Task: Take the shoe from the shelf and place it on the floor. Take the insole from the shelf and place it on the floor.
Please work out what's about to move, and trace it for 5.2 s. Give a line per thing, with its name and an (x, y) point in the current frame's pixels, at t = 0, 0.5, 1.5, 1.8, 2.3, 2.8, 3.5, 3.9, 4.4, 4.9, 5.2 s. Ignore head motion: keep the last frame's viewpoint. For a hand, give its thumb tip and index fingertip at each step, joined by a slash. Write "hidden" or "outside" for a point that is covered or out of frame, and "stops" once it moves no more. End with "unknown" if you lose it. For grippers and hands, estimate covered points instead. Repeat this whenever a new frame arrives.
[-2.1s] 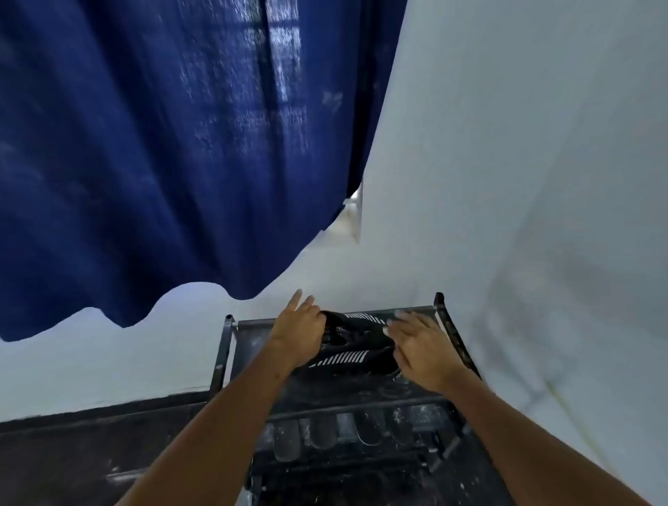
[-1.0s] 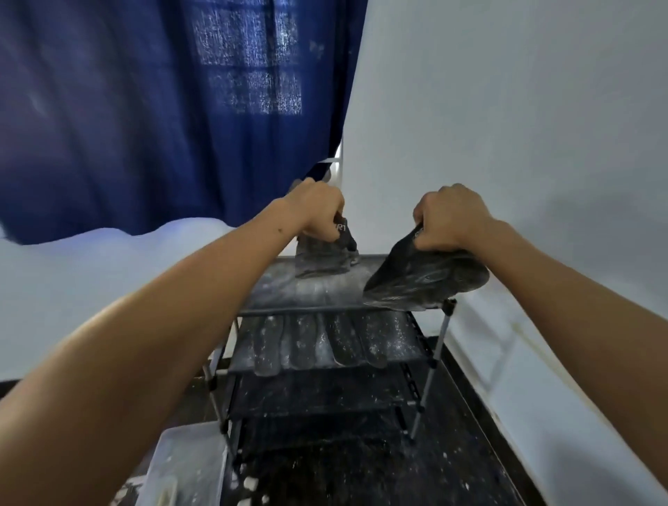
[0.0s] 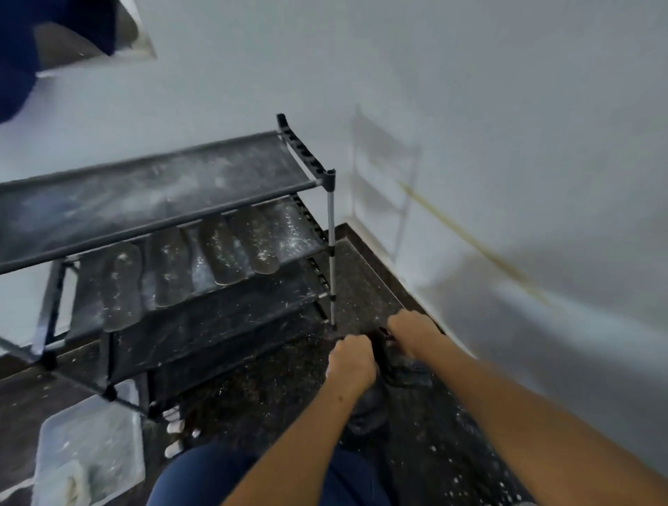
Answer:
black sneaker with white stripes: (367, 405) (360, 393) (371, 404) (369, 404) (358, 395) (346, 393) stops
black sneaker with white stripes: (405, 362) (398, 372) (406, 383) (405, 384) (394, 369) hidden hidden hidden hidden hidden hidden
dark grey insole: (121, 286) (121, 286) (121, 286) (121, 286) (121, 286) (121, 286) (121, 286) (121, 286) (101, 292) (97, 292) (89, 289)
dark grey insole: (170, 266) (170, 266) (170, 266) (170, 266) (170, 266) (170, 266) (170, 266) (170, 266) (146, 275) (144, 273) (141, 267)
left hand: (359, 362)/(360, 355) (390, 395)/(394, 394) (434, 448)/(431, 448) (425, 442)/(419, 438) (388, 385)/(394, 375) (210, 351)/(210, 336) (77, 320)/(84, 321) (96, 302)/(97, 309) (111, 302)/(96, 305) (106, 303)/(96, 300) (100, 307)/(104, 298)
right hand: (403, 338)/(397, 329) (410, 394)/(411, 394) (428, 421)/(429, 420) (426, 423)/(426, 420) (399, 386)/(399, 383) (300, 335)/(298, 323) (188, 284)/(186, 285) (180, 279)/(198, 274) (170, 278)/(184, 278) (175, 281)/(176, 275) (182, 284)/(180, 276)

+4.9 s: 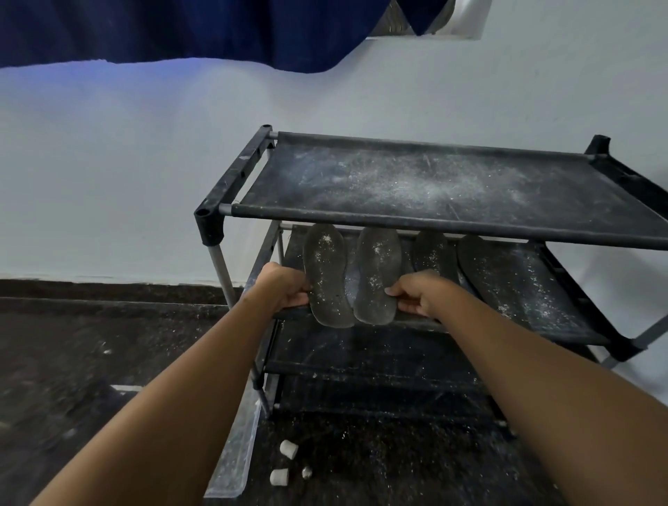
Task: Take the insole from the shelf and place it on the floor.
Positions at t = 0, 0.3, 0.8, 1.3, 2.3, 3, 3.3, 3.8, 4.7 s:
dark grey insole: (328, 276) (328, 271) (322, 364) outside outside outside stops
dark grey insole: (377, 275) (379, 268) (404, 337) outside outside outside stops
dark grey insole: (432, 257) (432, 257) (432, 257) (432, 257) (432, 257) (432, 257) (432, 257) (440, 278) (420, 443)
dark grey insole: (492, 282) (492, 282) (492, 282) (492, 282) (492, 282) (492, 282) (492, 282) (494, 288) (503, 442)
left hand: (312, 288)/(302, 280) (308, 291)/(317, 283) (299, 396)/(304, 370) outside outside (356, 338)/(359, 344) (425, 289)/(428, 291) (444, 297)/(426, 289) (409, 488)/(402, 477)
right hand: (384, 295)/(388, 289) (393, 303)/(390, 292) (415, 396)/(406, 386) outside outside (573, 397)/(568, 419) (558, 300)/(549, 304) (508, 302)/(518, 300) (520, 485)/(512, 472)

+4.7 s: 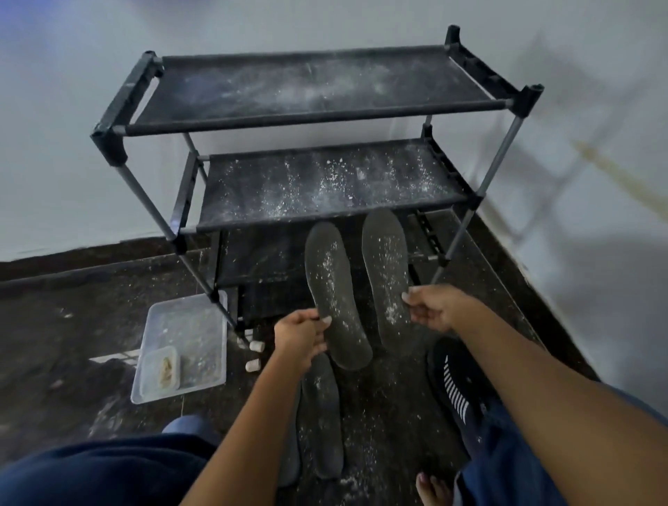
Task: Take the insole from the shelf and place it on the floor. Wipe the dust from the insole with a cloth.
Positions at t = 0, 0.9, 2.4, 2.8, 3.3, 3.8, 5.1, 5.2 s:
dark grey insole: (336, 295) (362, 401) hidden hidden hidden hidden (362, 410) (362, 410)
dark grey insole: (388, 278) (395, 403) hidden hidden hidden hidden hidden hidden
small crumpled beige cloth: (165, 371) (165, 371) (165, 371) (165, 371) (162, 365) (147, 349) (234, 298) (241, 300)
left hand: (328, 322)/(322, 316) (354, 429)/(354, 421) (74, 294)/(85, 305) (95, 346)/(108, 365) (101, 351)/(138, 366) (119, 351)/(136, 364) (216, 311)/(222, 306) (225, 316)/(230, 311)
right hand: (401, 301)/(398, 296) (414, 412)/(412, 413) (209, 302)/(206, 311) (149, 354)/(151, 358) (165, 384)/(156, 376) (138, 359)/(141, 356) (230, 290)/(230, 289) (232, 294)/(239, 290)

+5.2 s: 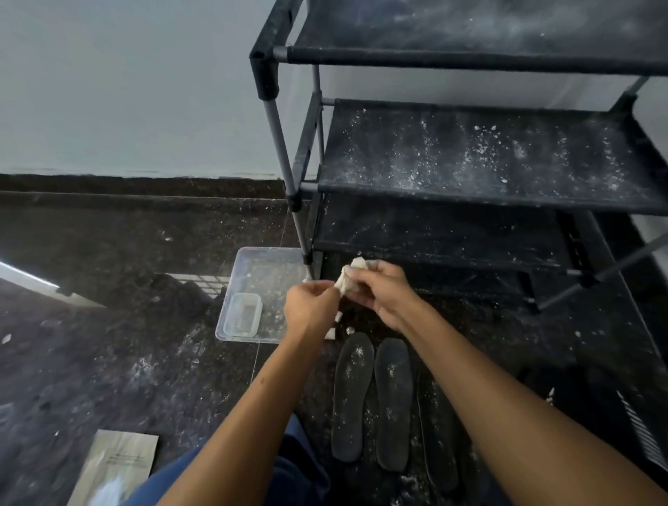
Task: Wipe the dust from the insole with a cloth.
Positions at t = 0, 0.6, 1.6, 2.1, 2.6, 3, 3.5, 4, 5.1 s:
dark grey insole: (352, 396) (352, 396) (352, 396) (348, 399) (355, 381) (385, 351) (374, 446) (361, 413) (362, 457)
small crumpled beige cloth: (350, 278) (399, 332) (361, 395) (358, 394) (369, 372) (396, 332) (389, 400) (381, 376) (361, 273)
left hand: (334, 293)/(338, 288) (399, 334)/(394, 331) (340, 373)/(339, 382) (332, 389)/(334, 387) (337, 370)/(342, 370) (349, 330)/(363, 326) (257, 321)/(342, 321) (282, 298)/(379, 313) (311, 302)/(404, 347)
right hand: (344, 270)/(352, 267) (407, 330)/(402, 321) (358, 394)/(361, 395) (356, 397)/(355, 390) (366, 377)/(366, 367) (393, 335)/(389, 327) (388, 409)/(376, 394) (374, 382)/(367, 370) (369, 285)/(358, 271)

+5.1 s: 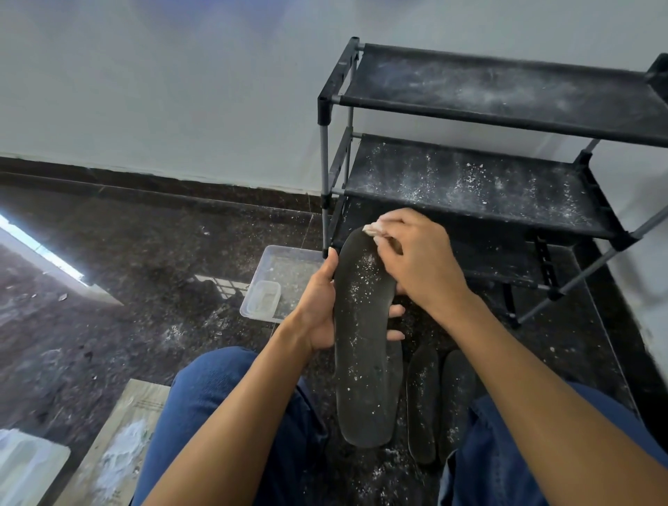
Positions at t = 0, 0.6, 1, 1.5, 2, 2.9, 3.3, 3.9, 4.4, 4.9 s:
dark grey insole: (363, 339) (351, 336) (344, 337) (343, 335) (343, 332) (337, 329) (336, 330) (335, 330) (338, 327) (337, 333)
small crumpled beige cloth: (374, 230) (358, 256) (355, 245) (341, 283) (350, 262) (339, 273) (334, 282) (330, 283) (358, 254) (335, 266)
left hand: (339, 250)/(396, 278) (330, 249)/(386, 272) (312, 243)/(382, 273) (310, 237)/(377, 279) (309, 238)/(380, 270) (295, 235)/(364, 272) (294, 234)/(362, 274) (294, 233)/(359, 275) (297, 237)/(376, 266) (301, 235)/(373, 266)
right hand: (378, 233)/(372, 228) (360, 257)/(348, 249) (360, 253)/(349, 243) (340, 284)/(330, 276) (350, 270)/(339, 254) (339, 282)/(328, 263) (335, 292)/(323, 274) (330, 296)/(322, 276) (365, 250)/(353, 233) (344, 270)/(337, 266)

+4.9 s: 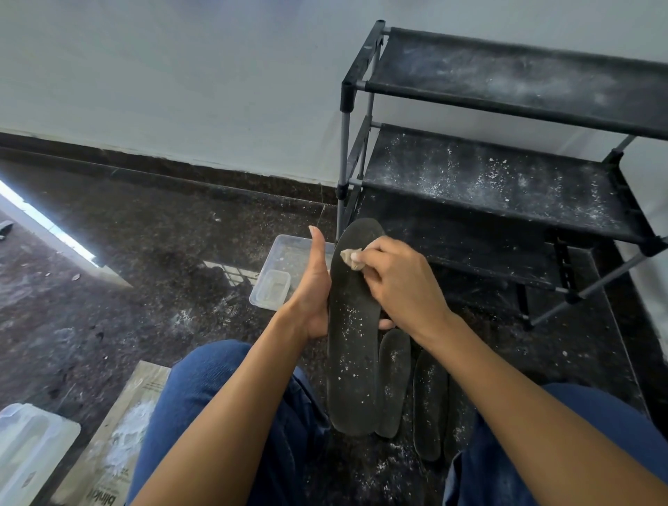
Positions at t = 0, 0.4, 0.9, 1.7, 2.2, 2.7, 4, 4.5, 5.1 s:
small crumpled beige cloth: (353, 259) (376, 241) (362, 257) (382, 235) (396, 231) (375, 243) (350, 293) (356, 255) (341, 267)
left hand: (320, 225)/(393, 261) (323, 229)/(398, 267) (322, 226)/(397, 263) (324, 227)/(400, 268) (321, 227)/(401, 270) (327, 227)/(400, 264) (314, 223)/(353, 286) (346, 245)/(377, 267) (338, 242)/(361, 267)
right hand: (362, 264)/(355, 259) (384, 243)/(381, 235) (366, 265)/(356, 257) (387, 244)/(379, 237) (404, 235)/(395, 231) (381, 254)/(375, 244) (349, 295)/(336, 286) (360, 269)/(353, 252) (346, 282)/(335, 264)

